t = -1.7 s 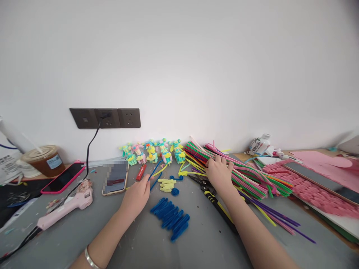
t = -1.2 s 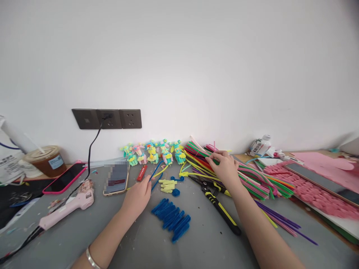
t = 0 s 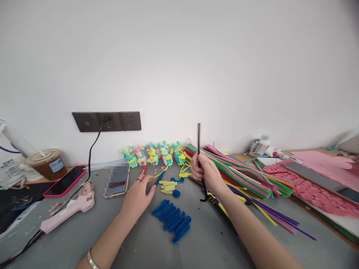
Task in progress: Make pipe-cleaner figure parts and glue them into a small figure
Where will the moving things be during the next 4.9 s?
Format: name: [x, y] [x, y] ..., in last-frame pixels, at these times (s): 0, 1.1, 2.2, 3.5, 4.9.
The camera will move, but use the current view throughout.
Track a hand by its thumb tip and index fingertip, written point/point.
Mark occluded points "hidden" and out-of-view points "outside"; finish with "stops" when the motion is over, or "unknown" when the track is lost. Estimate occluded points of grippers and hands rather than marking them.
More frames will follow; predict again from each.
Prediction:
black pipe cleaner: [199, 161] [174, 177] [186, 167] [197, 170] [190, 176]
left hand: [153, 184]/[154, 180] [163, 187]/[162, 182] [171, 197]/[169, 200] [169, 190]/[167, 193] [167, 195]/[163, 203]
right hand: [199, 154]/[196, 167] [186, 170]/[176, 164] [174, 174]/[170, 181] [172, 176]/[172, 177] [200, 152]/[193, 157]

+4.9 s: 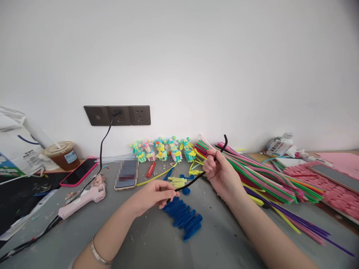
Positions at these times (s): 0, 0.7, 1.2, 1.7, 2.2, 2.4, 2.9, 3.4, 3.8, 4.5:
black pipe cleaner: [203, 173] [177, 187] [178, 189] [175, 169] [176, 178] [178, 175] [179, 170] [177, 164] [180, 163] [168, 151]
yellow and black cutting pliers: [247, 197] [247, 197] [247, 197] [247, 197] [247, 197] [247, 197] [236, 200] [239, 213] [218, 206] [232, 200]
left hand: [178, 191]/[173, 199] [170, 182]/[171, 180] [172, 185]/[173, 186] [157, 165]/[156, 171] [163, 172]/[161, 177] [161, 169]/[159, 174] [159, 169]/[159, 169] [158, 167]/[158, 169] [161, 168]/[160, 171] [154, 166]/[155, 165]
right hand: [215, 149]/[206, 154] [182, 186]/[175, 195] [184, 188]/[181, 197] [196, 165]/[194, 172] [203, 171]/[204, 172] [226, 200]/[232, 191] [241, 214]/[244, 204] [246, 234]/[221, 232] [234, 223]/[207, 220] [227, 212]/[221, 195]

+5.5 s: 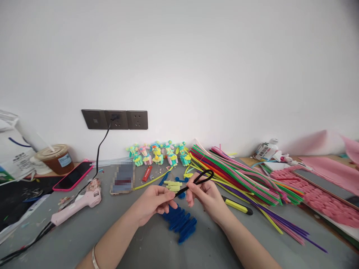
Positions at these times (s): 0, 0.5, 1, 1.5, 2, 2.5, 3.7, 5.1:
black pipe cleaner: [194, 183] [181, 179] [176, 171] [177, 171] [178, 173] [181, 175] [165, 176] [180, 175]
yellow and black cutting pliers: [227, 203] [227, 203] [220, 209] [232, 214] [217, 212] [220, 207] [216, 199] [213, 197]
left hand: [179, 192]/[173, 203] [164, 180]/[162, 187] [161, 175]/[159, 183] [161, 175]/[159, 181] [160, 175]/[159, 181] [162, 177]/[161, 181] [155, 182]/[154, 180] [176, 188]/[173, 194]
right hand: [188, 182]/[189, 190] [201, 173]/[199, 177] [228, 225]/[228, 209] [253, 238]/[215, 231] [232, 226]/[206, 228] [235, 217]/[210, 222] [207, 195]/[204, 183] [176, 176]/[175, 178]

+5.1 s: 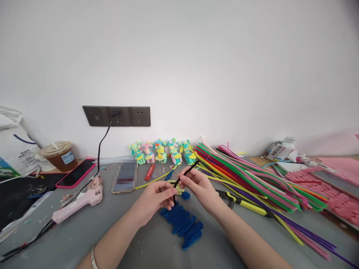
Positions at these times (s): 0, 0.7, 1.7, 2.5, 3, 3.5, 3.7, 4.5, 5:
black pipe cleaner: [184, 175] [184, 188] [184, 177] [186, 181] [186, 179] [188, 178] [186, 177] [184, 182] [178, 188]
left hand: [180, 189]/[177, 195] [169, 177]/[168, 181] [179, 192]/[175, 184] [177, 185]/[170, 187] [175, 182]/[171, 189] [177, 186]/[175, 190] [174, 189]/[175, 185] [178, 189]/[182, 195] [183, 202]/[178, 203]
right hand: [181, 176]/[179, 177] [171, 188]/[175, 193] [177, 180]/[177, 182] [173, 183]/[176, 184] [175, 182]/[174, 184] [176, 182]/[178, 184] [178, 179]/[179, 181] [180, 186]/[181, 191] [175, 190]/[178, 194]

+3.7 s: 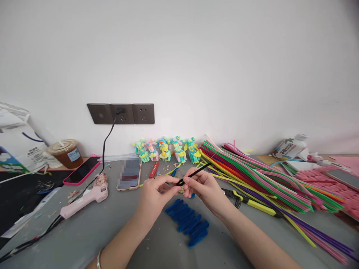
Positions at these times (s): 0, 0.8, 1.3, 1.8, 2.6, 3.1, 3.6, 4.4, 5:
black pipe cleaner: [192, 175] [190, 180] [184, 186] [184, 188] [179, 187] [176, 182] [180, 179] [184, 195] [180, 194]
left hand: [179, 187]/[180, 183] [184, 187]/[188, 193] [190, 200]/[184, 201] [187, 195]/[180, 200] [177, 178]/[176, 182] [174, 175]/[173, 177] [177, 178]/[175, 181] [187, 205]/[186, 208] [186, 200]/[176, 202]
right hand: [184, 177]/[185, 179] [186, 184]/[186, 189] [182, 188]/[184, 192] [181, 189]/[183, 189] [181, 187]/[180, 192] [176, 185]/[173, 183] [183, 175]/[183, 183] [180, 198]/[185, 200] [182, 190]/[184, 190]

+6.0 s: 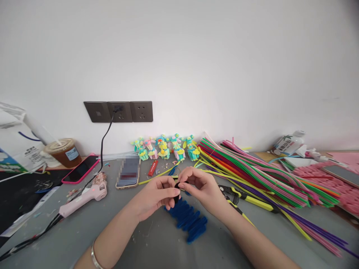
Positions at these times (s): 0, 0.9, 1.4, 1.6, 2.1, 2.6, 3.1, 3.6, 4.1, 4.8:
black pipe cleaner: [177, 192] [175, 184] [174, 181] [174, 181] [175, 176] [177, 179] [178, 178] [179, 181] [179, 182] [180, 186]
left hand: [183, 191]/[174, 192] [177, 176]/[171, 184] [176, 175]/[175, 181] [175, 174]/[174, 177] [174, 175]/[173, 174] [175, 183]/[177, 179] [175, 181]/[176, 177] [178, 184]/[178, 180] [179, 185]/[181, 182] [180, 186]/[181, 198]
right hand: [179, 182]/[182, 185] [181, 183]/[179, 187] [180, 185]/[177, 186] [180, 186]/[175, 186] [180, 179]/[178, 178] [180, 177]/[180, 180] [182, 180]/[183, 177] [182, 182]/[180, 180] [184, 181]/[183, 183] [183, 185]/[179, 185]

